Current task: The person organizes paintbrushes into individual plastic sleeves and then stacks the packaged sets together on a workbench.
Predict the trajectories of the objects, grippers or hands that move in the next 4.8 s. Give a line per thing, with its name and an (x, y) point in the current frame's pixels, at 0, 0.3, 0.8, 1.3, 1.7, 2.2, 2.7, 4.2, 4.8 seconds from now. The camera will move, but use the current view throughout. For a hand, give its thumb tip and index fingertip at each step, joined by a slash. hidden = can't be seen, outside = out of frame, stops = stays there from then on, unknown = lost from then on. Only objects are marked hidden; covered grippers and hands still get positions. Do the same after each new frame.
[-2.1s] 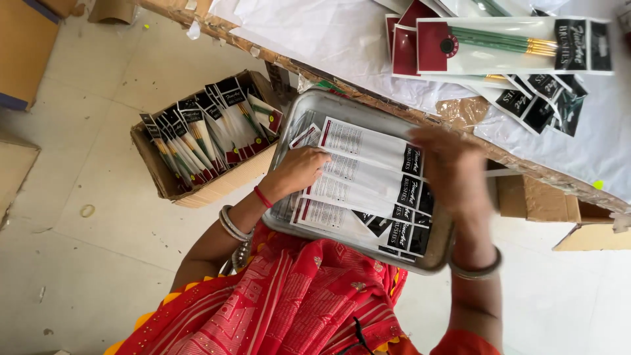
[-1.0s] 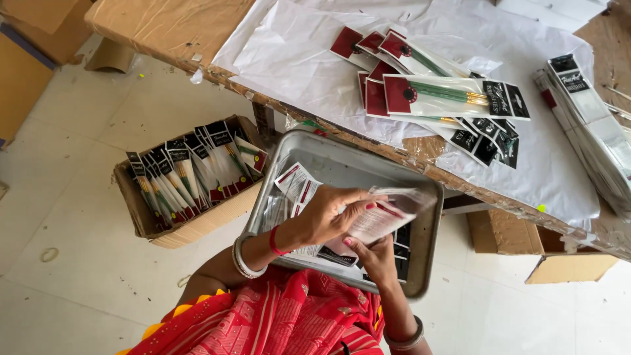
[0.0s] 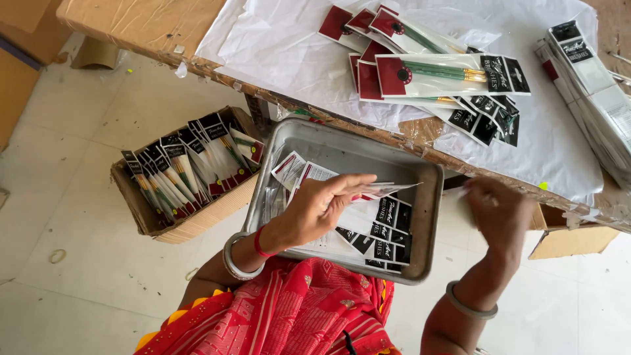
paintbrush pack in plastic sleeve: (360, 191) (365, 194) (356, 222) (347, 212) (508, 127) (417, 42) stops
paintbrush pack in plastic sleeve: (357, 211) hidden hidden hidden (348, 194) (342, 194) (365, 212) (339, 226) (344, 229)
left hand: (353, 196)/(372, 179) (360, 194)/(375, 178) (349, 192)/(357, 191) (339, 185)/(340, 179) (307, 162)/(316, 158) (307, 169)/(314, 174) (368, 194)/(378, 184) (340, 189)/(345, 184) (331, 204)/(340, 202)
right hand: (468, 188)/(465, 188) (403, 208)/(407, 189) (402, 198)/(403, 199) (393, 192)/(399, 186) (493, 113)/(519, 82) (339, 201)/(342, 174) (354, 221)/(359, 201) (375, 217)/(381, 196) (398, 217)/(385, 213)

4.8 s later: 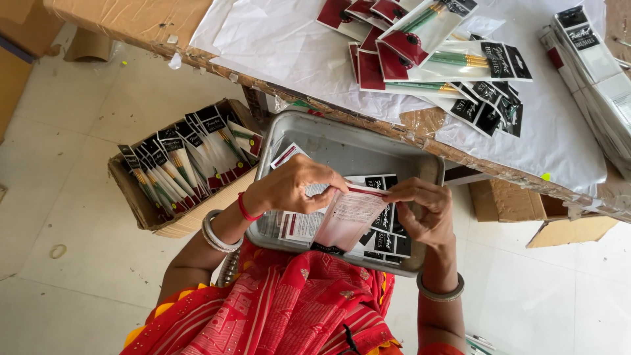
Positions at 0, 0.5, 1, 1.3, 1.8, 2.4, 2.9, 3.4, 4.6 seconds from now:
paintbrush pack in plastic sleeve: (348, 219) (378, 228) (437, 67) stops
paintbrush pack in plastic sleeve: hidden (349, 205) (335, 198) (348, 202) (379, 205) (363, 211) (370, 195) (348, 199) (455, 47)
left hand: (335, 193)/(344, 191) (318, 192)/(317, 195) (289, 169)/(295, 166) (283, 169)/(290, 164) (326, 189)/(338, 154) (378, 196)/(388, 186) (354, 193)/(373, 172) (340, 190)/(342, 182) (288, 158)/(295, 159)
right hand: (403, 206)/(390, 202) (384, 233)/(375, 226) (341, 209)/(344, 185) (341, 215)/(350, 189) (366, 222)/(368, 210) (382, 190)/(391, 172) (465, 206)/(461, 198) (385, 191)/(389, 190) (456, 103)/(478, 55)

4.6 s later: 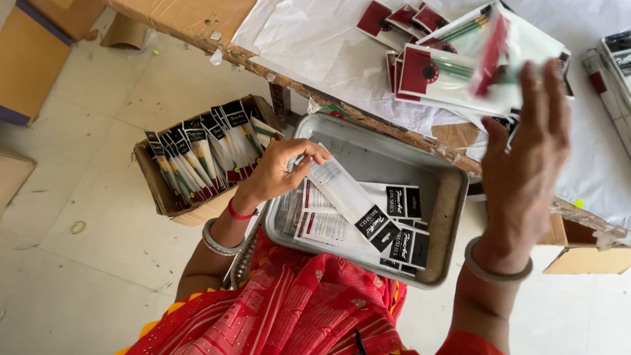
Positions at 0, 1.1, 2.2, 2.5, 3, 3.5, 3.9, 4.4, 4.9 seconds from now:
paintbrush pack in plastic sleeve: (513, 57) (489, 5) stops
paintbrush pack in plastic sleeve: (350, 197) (392, 200) (378, 200) (370, 211) (361, 207) (432, 114) (515, 4) stops
paintbrush pack in plastic sleeve: (380, 199) hidden hidden hidden hidden (363, 203) (359, 200) (395, 206) (379, 214)
left hand: (311, 157)/(317, 159) (389, 178)/(401, 172) (364, 183)/(376, 172) (353, 192)/(355, 186) (347, 195)/(346, 190) (319, 181)/(326, 174) (306, 181)/(314, 179) (355, 218)/(355, 143) (390, 182)/(405, 167)
right hand: (491, 114)/(522, 66) (377, 216)/(388, 191) (406, 204)/(410, 193) (404, 200)/(406, 200) (406, 200)/(400, 201) (497, 159)/(516, 149) (354, 202)/(353, 186) (373, 222)/(377, 206) (413, 186)/(421, 175)

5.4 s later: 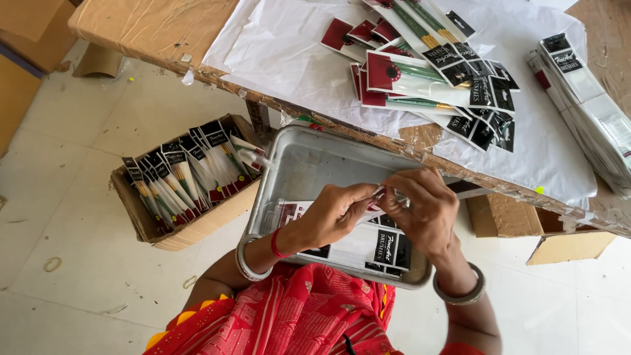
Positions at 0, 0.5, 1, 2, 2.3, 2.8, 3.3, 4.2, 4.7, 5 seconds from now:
paintbrush pack in plastic sleeve: (370, 209) (350, 215) (340, 215) (544, 190) (433, 75) (438, 61) (433, 65) (424, 97) stops
paintbrush pack in plastic sleeve: (355, 247) (355, 247) (355, 247) (355, 247) (355, 247) (355, 247) (355, 247) (332, 231) (337, 205) (373, 218)
left hand: (369, 202)/(377, 196) (353, 194)/(365, 184) (331, 199)/(340, 198) (332, 63)/(338, 66) outside (333, 7)/outside outside (297, 245)/(296, 216) (277, 185)/(275, 171) (340, 219)/(351, 187)
right hand: (393, 186)/(395, 179) (390, 204)/(387, 193) (387, 200)/(383, 200) (511, 184)/(515, 157) (404, 121)/(424, 82) (407, 112)/(423, 76) (415, 114)/(435, 81) (335, 259)/(342, 232) (360, 238)/(366, 229) (347, 239)/(349, 230)

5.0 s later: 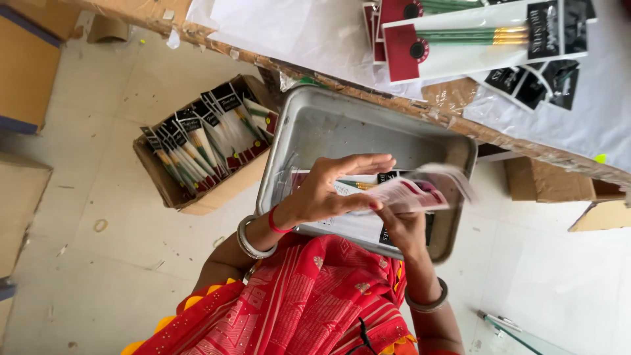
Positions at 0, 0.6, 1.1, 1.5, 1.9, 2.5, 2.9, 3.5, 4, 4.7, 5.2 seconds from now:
paintbrush pack in plastic sleeve: (409, 195) (388, 223) (370, 214) (362, 208) (357, 212) (352, 199) (446, 69) (329, 174) stops
paintbrush pack in plastic sleeve: (355, 222) (355, 222) (355, 222) (355, 222) (355, 222) (355, 222) (363, 215) (355, 202) (374, 183) (403, 185) (364, 186)
left hand: (371, 200)/(384, 159) (396, 164)/(412, 146) (371, 170)/(386, 154) (361, 163)/(371, 150) (344, 175)/(355, 173) (333, 166)/(332, 159) (314, 186)/(320, 178) (346, 212)/(343, 186) (383, 160)/(400, 144) (386, 173)/(409, 151) (363, 161)/(370, 154)
right hand: (376, 204)/(378, 195) (410, 161)/(419, 144) (528, 168)/(527, 161) (410, 170)/(412, 165) (407, 178)/(401, 177) (375, 196)/(386, 162) (418, 159)/(426, 136) (364, 218)/(363, 200) (423, 168)/(447, 153) (504, 164)/(503, 155) (406, 170)/(409, 168)

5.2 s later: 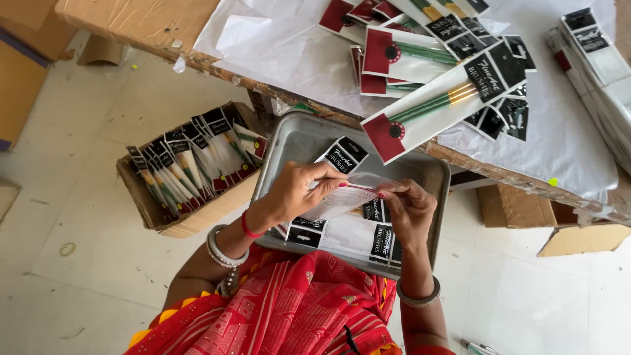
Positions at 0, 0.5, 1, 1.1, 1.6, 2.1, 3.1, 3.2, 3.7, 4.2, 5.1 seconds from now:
paintbrush pack in plastic sleeve: (444, 102) (444, 102) (444, 102) (444, 102) (437, 98) (437, 62) hidden hidden (429, 34) stops
paintbrush pack in plastic sleeve: (325, 176) (325, 176) (325, 176) (325, 176) (322, 180) (368, 155) hidden hidden hidden outside outside
paintbrush pack in plastic sleeve: (340, 202) (319, 208) (320, 203) (327, 200) (460, 10) stops
paintbrush pack in plastic sleeve: (352, 238) (352, 238) (352, 238) (352, 238) (352, 238) (352, 238) (343, 236) (339, 233) (338, 238) (385, 199) (365, 195)
left hand: (340, 183)/(347, 177) (321, 194)/(329, 192) (320, 186)/(320, 182) (317, 184)/(316, 185) (315, 194)/(300, 156) (314, 166)/(314, 150) unknown
right hand: (381, 193)/(383, 192) (376, 198)/(370, 197) (350, 205)/(361, 187) (334, 217)/(343, 194) (448, 67)/(453, 33) (438, 35)/(463, 10) (336, 266)/(332, 257) (340, 258)/(337, 245) (340, 244)/(342, 227) (370, 205)/(382, 185) (491, 186)/(487, 179)

